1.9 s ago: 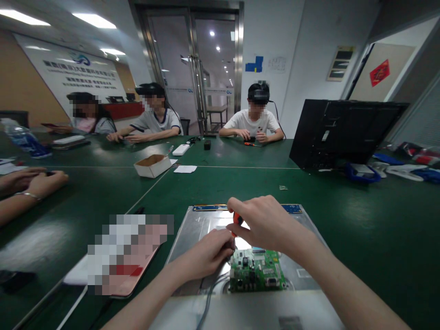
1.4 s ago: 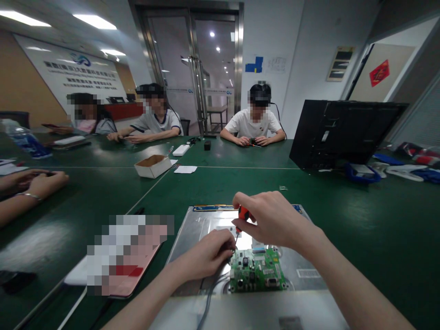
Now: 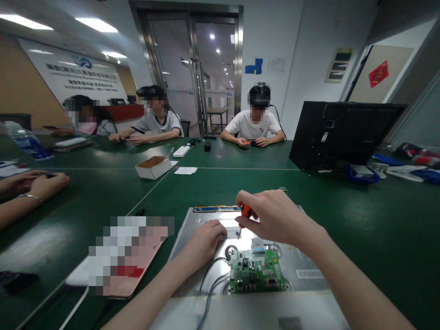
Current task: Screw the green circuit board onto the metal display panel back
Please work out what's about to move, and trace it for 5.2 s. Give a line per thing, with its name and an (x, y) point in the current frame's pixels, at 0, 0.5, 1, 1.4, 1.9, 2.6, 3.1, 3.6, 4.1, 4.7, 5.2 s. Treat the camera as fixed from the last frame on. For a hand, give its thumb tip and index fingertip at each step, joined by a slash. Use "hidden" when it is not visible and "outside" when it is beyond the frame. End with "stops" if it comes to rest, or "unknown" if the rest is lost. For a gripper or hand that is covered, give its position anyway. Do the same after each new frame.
orange and black screwdriver: (245, 214) (253, 215) (253, 218) (253, 220) (251, 223) (251, 226) (252, 227) (251, 230) (246, 250) (241, 258) (237, 259)
left hand: (220, 235)/(226, 240) (218, 238)/(223, 242) (218, 242)/(221, 247) (225, 261)/(231, 264) (221, 291)/(228, 301) (229, 292)/(235, 303) (227, 299)/(236, 301) (230, 298)/(233, 299) (228, 294)/(235, 300) (230, 292)/(231, 298) (229, 292)/(230, 291)
right hand: (240, 218)/(242, 210) (246, 222)/(247, 211) (247, 225)/(249, 216) (247, 227)/(250, 218) (244, 230)/(248, 220) (245, 234)/(248, 226) (246, 236)/(247, 226) (246, 239)/(245, 230) (241, 262)/(239, 250) (237, 270)/(241, 264) (233, 272)/(236, 262)

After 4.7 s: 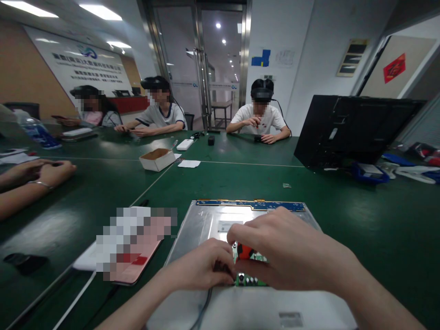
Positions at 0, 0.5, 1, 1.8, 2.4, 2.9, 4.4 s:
right hand: (240, 264)/(244, 258) (235, 266)/(239, 256) (235, 276)/(240, 262) (248, 273)/(246, 264) (246, 271)/(244, 264) (245, 272)/(244, 264) (245, 266)/(243, 259)

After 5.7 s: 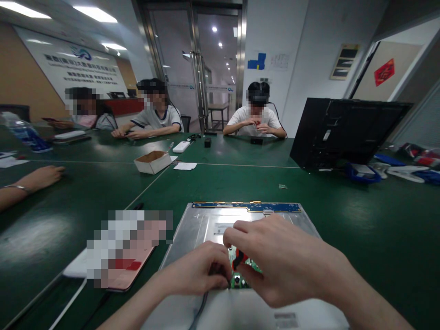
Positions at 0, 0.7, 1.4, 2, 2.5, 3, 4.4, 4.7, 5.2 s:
right hand: (242, 274)/(239, 261) (240, 266)/(237, 259) (241, 274)/(238, 262) (243, 279)/(239, 264) (239, 268)/(238, 259) (239, 272)/(238, 264) (244, 279)/(236, 265) (236, 276)/(235, 260) (235, 278)/(234, 258)

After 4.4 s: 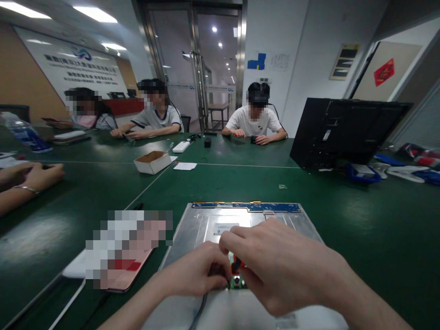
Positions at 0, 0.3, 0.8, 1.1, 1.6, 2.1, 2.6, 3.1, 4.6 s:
orange and black screwdriver: (237, 265) (238, 262) (238, 262) (239, 259) (237, 255) (238, 259) (239, 261) (238, 263) (236, 258)
right hand: (243, 280)/(236, 265) (236, 277)/(234, 260) (234, 279)/(234, 259) (235, 273)/(235, 261) (237, 265)/(234, 258) (238, 271)/(238, 261) (235, 272)/(237, 263) (236, 277)/(236, 264) (237, 278)/(234, 260)

